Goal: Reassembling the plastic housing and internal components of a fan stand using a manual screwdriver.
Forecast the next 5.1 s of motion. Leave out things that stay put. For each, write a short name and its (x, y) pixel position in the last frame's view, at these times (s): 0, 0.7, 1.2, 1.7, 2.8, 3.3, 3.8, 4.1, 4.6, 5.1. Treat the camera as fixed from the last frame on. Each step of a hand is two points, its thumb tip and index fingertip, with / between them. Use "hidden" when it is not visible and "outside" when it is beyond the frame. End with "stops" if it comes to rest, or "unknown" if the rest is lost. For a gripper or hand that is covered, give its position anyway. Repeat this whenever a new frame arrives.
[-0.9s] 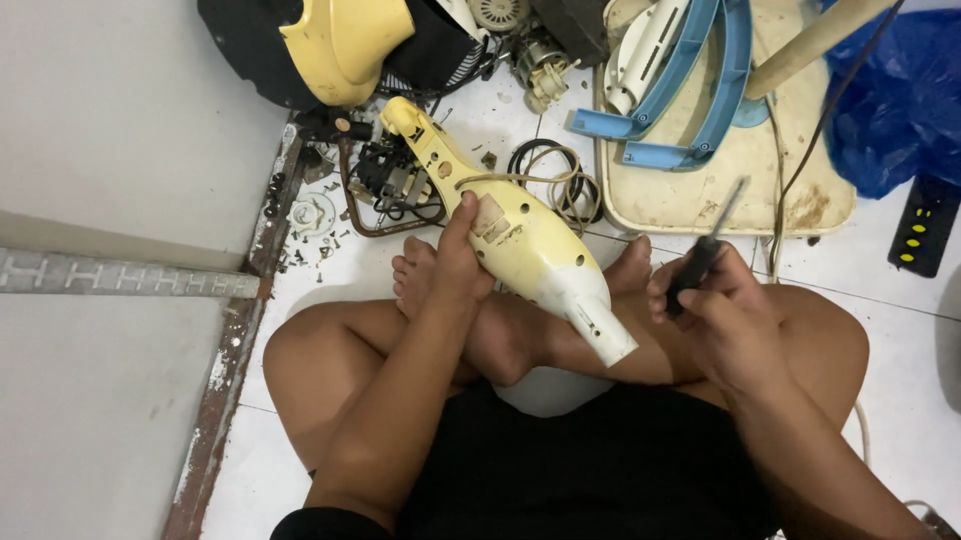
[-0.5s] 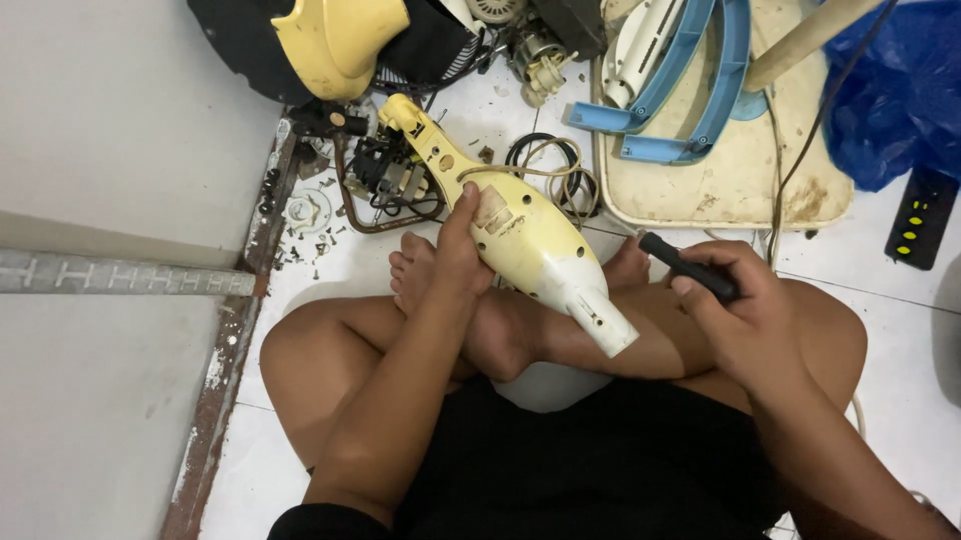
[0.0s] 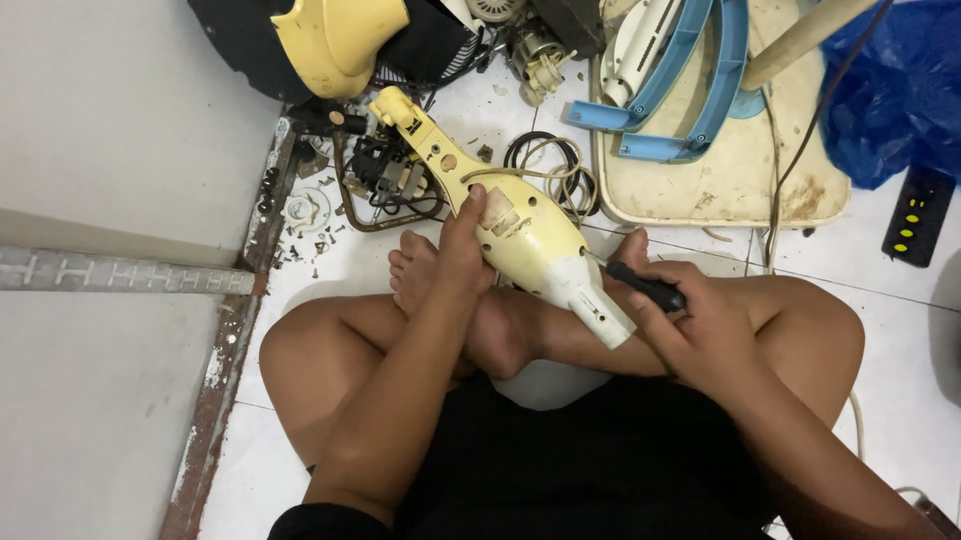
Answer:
black-handled screwdriver: (629, 276) (611, 279) (606, 272) (600, 272) (622, 270) (653, 477) (462, 494) (589, 457) (585, 475) (552, 405)
right hand: (633, 301)/(641, 277) (607, 291)/(615, 274) (602, 276)/(620, 262) (608, 282)/(613, 259) (618, 274)/(631, 265) (558, 532)/outside (481, 371)/(482, 359) (470, 351)/(487, 355) (479, 355)/(482, 353) (470, 418)/(472, 407)

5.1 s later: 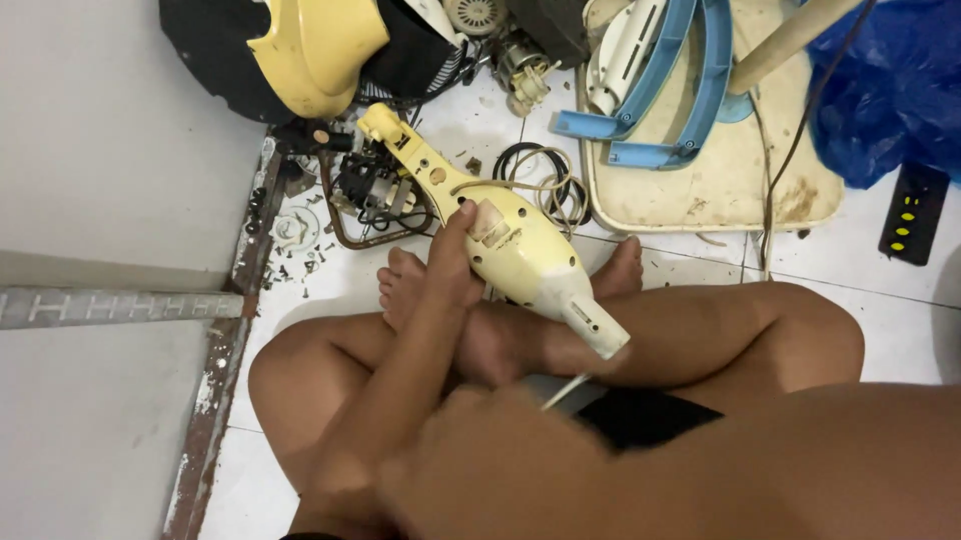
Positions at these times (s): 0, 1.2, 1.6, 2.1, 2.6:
yellow plastic fan stand housing: (499, 233) (483, 231) (487, 233) (506, 239) (514, 217)
black-handled screwdriver: (538, 413) (554, 208) (554, 202) (554, 202) hidden
left hand: (461, 209)/(482, 207) (450, 221)/(452, 200) (456, 217)/(455, 194) (484, 234)/(439, 202) (252, 325)/(247, 314)
right hand: (456, 430)/(458, 419) (554, 228)/(566, 204) (558, 218)/(558, 213) (542, 264)/(530, 226) (542, 248)/(534, 218)

